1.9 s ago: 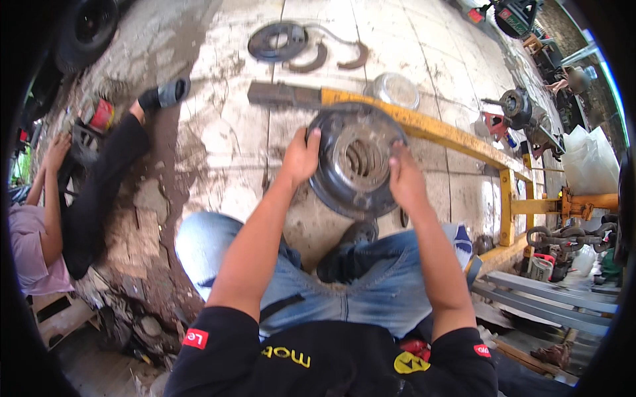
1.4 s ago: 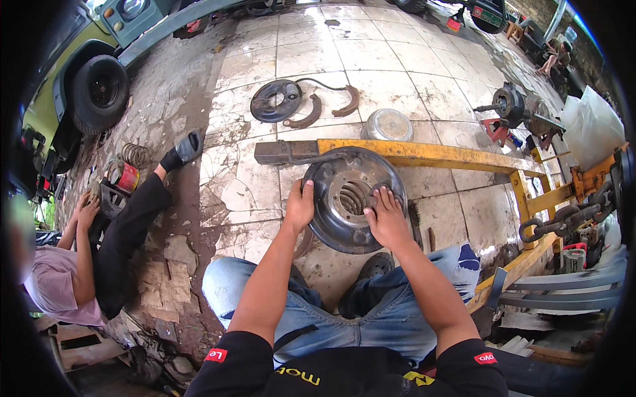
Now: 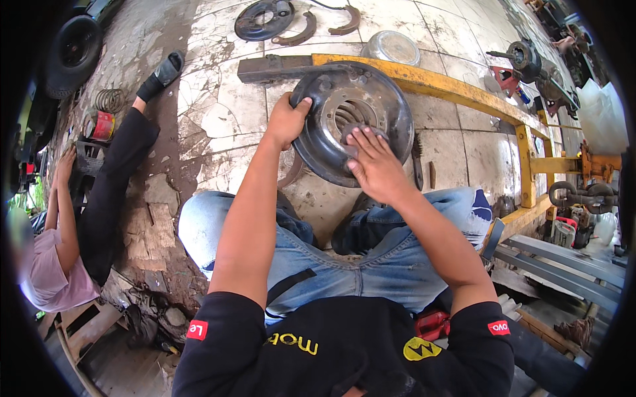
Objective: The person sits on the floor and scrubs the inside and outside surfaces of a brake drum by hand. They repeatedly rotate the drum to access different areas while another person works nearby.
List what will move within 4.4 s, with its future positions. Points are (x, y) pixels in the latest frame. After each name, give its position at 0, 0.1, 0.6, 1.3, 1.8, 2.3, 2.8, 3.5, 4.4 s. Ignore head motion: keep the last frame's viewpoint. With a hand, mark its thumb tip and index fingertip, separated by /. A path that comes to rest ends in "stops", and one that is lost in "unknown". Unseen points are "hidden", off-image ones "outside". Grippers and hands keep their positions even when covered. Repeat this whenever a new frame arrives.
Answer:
piece of gray-brown sandpaper: (362, 137) (378, 128) (380, 117) (419, 108) (412, 102) (371, 122) (368, 123) (358, 134) (335, 127)
left hand: (309, 98)/(304, 98) (310, 97)/(303, 97) (307, 99)/(301, 98) (303, 100)/(298, 99) (294, 104)/(291, 102) (299, 102)/(296, 101) (299, 102)/(296, 101) (299, 101)/(296, 99) (289, 89)/(294, 96)
right hand: (355, 156)/(359, 130) (356, 153)/(365, 126) (359, 145)/(369, 120) (419, 110)/(414, 108) (414, 105)/(409, 102) (355, 146)/(365, 121) (348, 150)/(367, 122) (342, 174)/(350, 138) (320, 164)/(324, 131)

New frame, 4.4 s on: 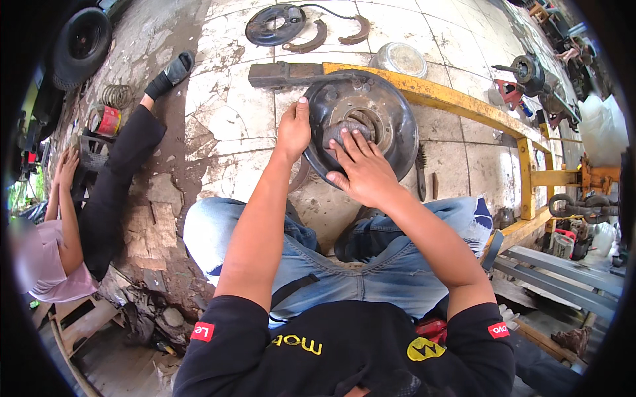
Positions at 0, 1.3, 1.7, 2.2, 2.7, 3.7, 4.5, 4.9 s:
piece of gray-brown sandpaper: (346, 136) (355, 106) (355, 101) (352, 106) (351, 111) (358, 104) (348, 115) (356, 108)
right hand: (330, 171)/(335, 139) (337, 117)/(354, 95) (336, 117)/(353, 93) (330, 120)/(349, 97) (330, 124)/(348, 99) (335, 119)/(356, 93) (325, 129)/(346, 102) (327, 125)/(348, 99)

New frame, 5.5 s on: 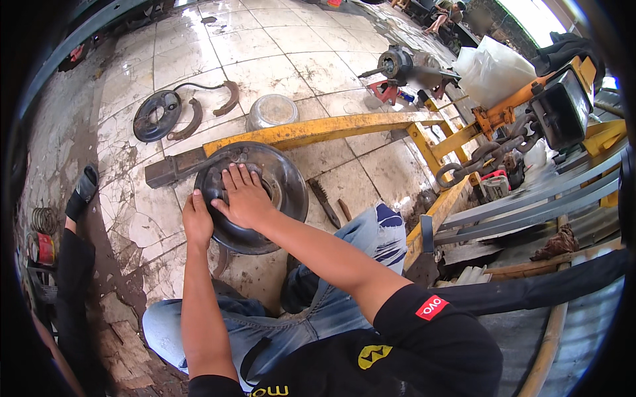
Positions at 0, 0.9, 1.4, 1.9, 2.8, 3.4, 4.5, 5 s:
piece of gray-brown sandpaper: (237, 179) (236, 179) (237, 181) (238, 184) (238, 185) (240, 186) (265, 172) (267, 167)

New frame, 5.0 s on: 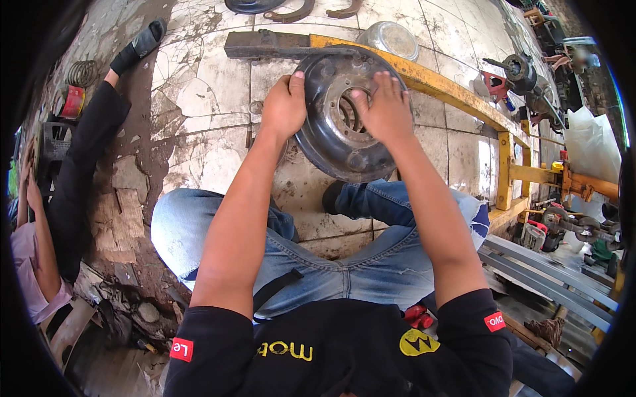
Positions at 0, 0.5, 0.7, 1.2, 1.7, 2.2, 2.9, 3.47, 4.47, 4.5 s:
piece of gray-brown sandpaper: (381, 89) (366, 89) (352, 92) (361, 91) (344, 94) (350, 86) (339, 94) (344, 91) (343, 125) (341, 126)
right hand: (348, 94)/(375, 74) (343, 94)/(365, 75) (326, 101)/(347, 77) (344, 100)/(354, 81) (331, 105)/(344, 85) (326, 98)/(346, 77) (316, 106)/(338, 79) (315, 102)/(339, 76) (318, 147)/(330, 111) (317, 148)/(328, 111)

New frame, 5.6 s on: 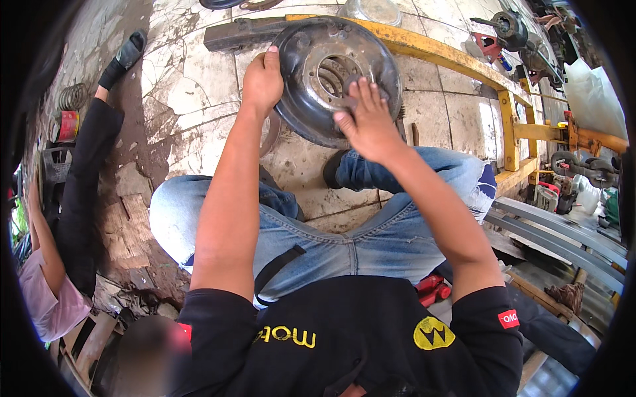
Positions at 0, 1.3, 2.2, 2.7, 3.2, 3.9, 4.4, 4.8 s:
piece of gray-brown sandpaper: (360, 90) (364, 73) (336, 62) (345, 60) (338, 61) (364, 77) (325, 105) (322, 112)
right hand: (335, 117)/(352, 85) (340, 95)/(362, 71) (303, 82)/(322, 54) (319, 81)/(336, 55) (310, 80)/(334, 52) (339, 94)/(366, 74) (311, 138)/(334, 102) (316, 148)/(324, 107)

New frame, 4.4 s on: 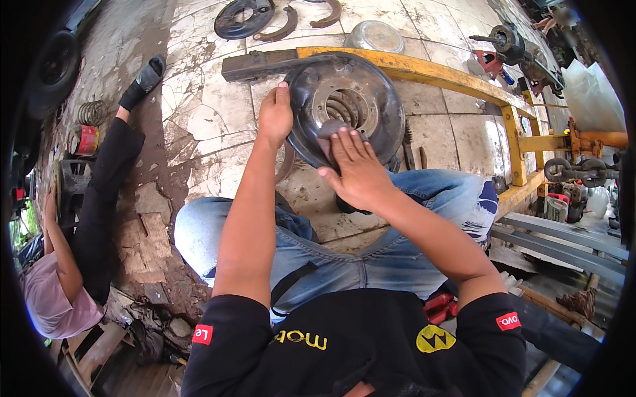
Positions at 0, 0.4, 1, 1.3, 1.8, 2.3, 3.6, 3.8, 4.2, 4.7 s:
piece of gray-brown sandpaper: (335, 135) (332, 141) (355, 133) (379, 99) (365, 92) (359, 86) (372, 90) (356, 79) (353, 80) (336, 81)
right hand: (323, 166)/(343, 132) (327, 175)/(334, 137) (342, 168)/(357, 131) (353, 127)/(372, 98) (346, 109)/(365, 83) (337, 105)/(355, 78) (376, 100)/(379, 90) (366, 89)/(366, 80) (360, 91)/(360, 79) (337, 93)/(335, 78)

